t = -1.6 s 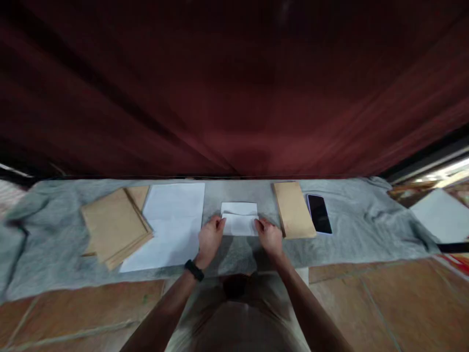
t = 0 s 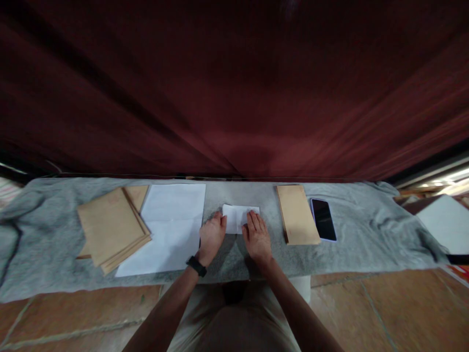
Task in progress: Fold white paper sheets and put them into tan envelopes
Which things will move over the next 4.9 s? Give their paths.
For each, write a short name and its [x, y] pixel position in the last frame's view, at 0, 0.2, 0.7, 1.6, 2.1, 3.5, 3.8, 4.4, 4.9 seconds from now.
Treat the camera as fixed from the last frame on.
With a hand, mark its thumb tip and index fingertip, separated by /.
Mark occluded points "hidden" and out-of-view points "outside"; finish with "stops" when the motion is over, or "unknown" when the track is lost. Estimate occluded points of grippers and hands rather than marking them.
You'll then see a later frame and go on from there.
folded white paper sheet: [240, 219] [240, 218] [241, 219] [240, 218] [240, 219] [250, 235] [253, 234] [249, 234] [245, 236]
left hand: [223, 217]/[220, 218] [224, 218]/[220, 219] [224, 218]/[222, 219] [235, 230]/[237, 217] [233, 231]/[231, 215] [264, 237]/[265, 225] [244, 228]/[244, 215] [242, 217]/[241, 220] [235, 219]/[236, 223]
right hand: [245, 227]/[247, 215] [245, 228]/[248, 214] [240, 229]/[247, 214] [241, 228]/[248, 213] [257, 227]/[261, 215] [272, 248]/[259, 240] [265, 241]/[260, 233] [258, 240]/[255, 226] [252, 244]/[254, 229]

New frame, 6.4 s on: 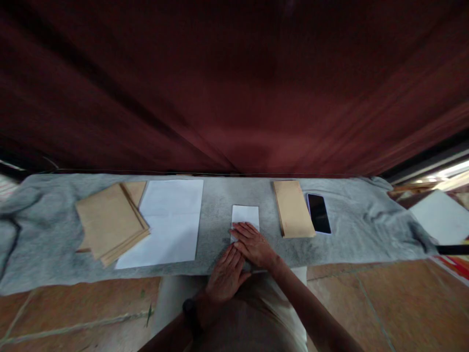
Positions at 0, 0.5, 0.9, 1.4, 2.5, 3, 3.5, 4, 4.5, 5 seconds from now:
folded white paper sheet: [245, 224] [246, 226] [245, 226] [245, 226] [240, 234] [239, 233] [240, 235] [236, 237] [241, 239] [240, 236]
left hand: [251, 273]/[247, 253] [253, 273]/[251, 249] [258, 265]/[256, 248] [258, 270]/[255, 248] [249, 265]/[247, 241] [242, 271]/[239, 246] [245, 251]/[244, 233] [238, 251]/[233, 232] [240, 257]/[236, 235] [240, 250]/[237, 229]
right hand: [236, 245]/[229, 233] [238, 218]/[234, 206] [257, 222]/[250, 211] [260, 230]/[259, 229] [252, 254]/[244, 240] [242, 249]/[243, 230] [251, 250]/[252, 232] [239, 238]/[237, 222] [244, 230]/[242, 220] [245, 222]/[245, 223]

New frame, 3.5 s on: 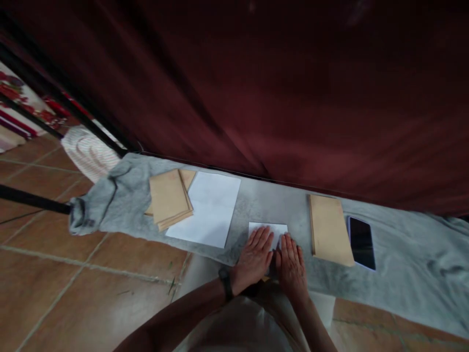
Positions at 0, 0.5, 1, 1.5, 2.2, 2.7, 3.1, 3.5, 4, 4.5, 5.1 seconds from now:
folded white paper sheet: [268, 238] [264, 238] [268, 241] [268, 239] [262, 230] [262, 232] [263, 229] [265, 230] [274, 225] stops
left hand: [271, 254]/[273, 237] [264, 253]/[261, 233] [265, 258]/[264, 237] [267, 252]/[267, 231] [261, 242]/[261, 224] [257, 254]/[253, 231] [261, 261]/[266, 241] [260, 263]/[265, 242] [254, 246]/[259, 229] [262, 264]/[267, 242] [264, 240]/[266, 232]
right hand: [277, 256]/[281, 239] [267, 241]/[267, 224] [272, 234]/[272, 224] [275, 226]/[273, 227] [265, 245]/[258, 236] [276, 242]/[278, 226] [266, 244]/[264, 230] [280, 223]/[279, 217] [287, 237]/[287, 245] [288, 246]/[285, 243] [270, 238]/[270, 225]

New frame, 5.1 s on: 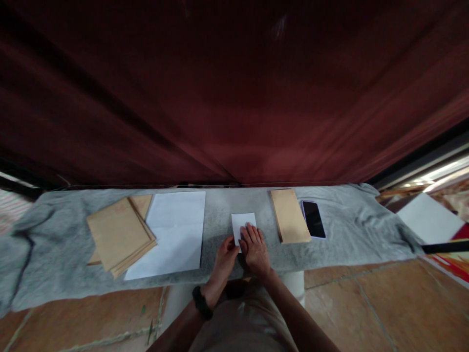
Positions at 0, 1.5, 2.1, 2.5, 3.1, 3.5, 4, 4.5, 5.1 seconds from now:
folded white paper sheet: [244, 233] [245, 236] [246, 235] [247, 235] [244, 236] [244, 235] [239, 243] [243, 226] [257, 233]
left hand: [238, 247]/[239, 237] [261, 272]/[260, 256] [247, 257]/[253, 245] [244, 231]/[241, 217] [244, 262]/[245, 242] [240, 250]/[234, 237] [240, 244]/[238, 240] [248, 240]/[245, 233] [247, 243]/[244, 235]
right hand: [243, 242]/[242, 230] [252, 243]/[246, 233] [251, 244]/[247, 229] [247, 265]/[240, 251] [254, 245]/[252, 231] [258, 239]/[259, 229] [254, 237]/[249, 239] [245, 257]/[242, 238] [266, 245]/[260, 239]

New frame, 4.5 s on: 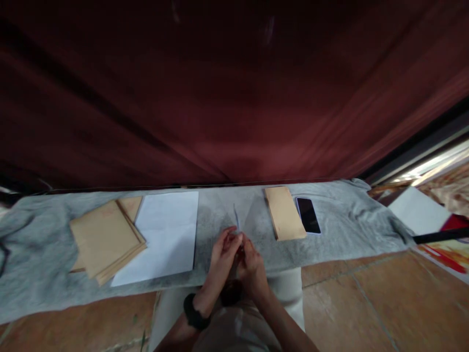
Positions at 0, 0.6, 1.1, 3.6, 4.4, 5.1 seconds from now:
folded white paper sheet: [238, 225] [253, 231] [243, 236] [246, 241] stops
right hand: [239, 255]/[236, 235] [260, 241]/[255, 235] [249, 248]/[247, 234] unknown

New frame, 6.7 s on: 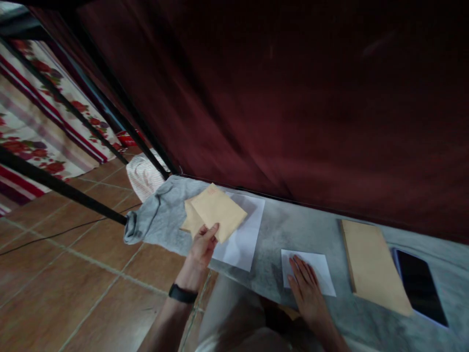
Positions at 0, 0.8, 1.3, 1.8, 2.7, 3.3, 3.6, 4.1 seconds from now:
folded white paper sheet: [308, 272] [310, 270] [310, 270] [310, 270] [309, 269] [302, 267] [314, 265] [321, 266]
tan envelope: [218, 212] [271, 244] [270, 245] [270, 246] [270, 245] [254, 232] stops
left hand: [218, 225]/[215, 223] [289, 280]/[288, 281] [280, 277]/[286, 237] [284, 272]/[287, 236] [277, 275]/[287, 241] [257, 252]/[266, 223] [288, 264]/[289, 245] [306, 263]/[302, 262]
right hand: [291, 281]/[286, 263] [300, 255]/[295, 257] [301, 256]/[296, 259] [301, 262]/[299, 244] [318, 267]/[321, 251] [321, 270]/[323, 269] [333, 268]/[336, 279] [341, 271]/[333, 268]

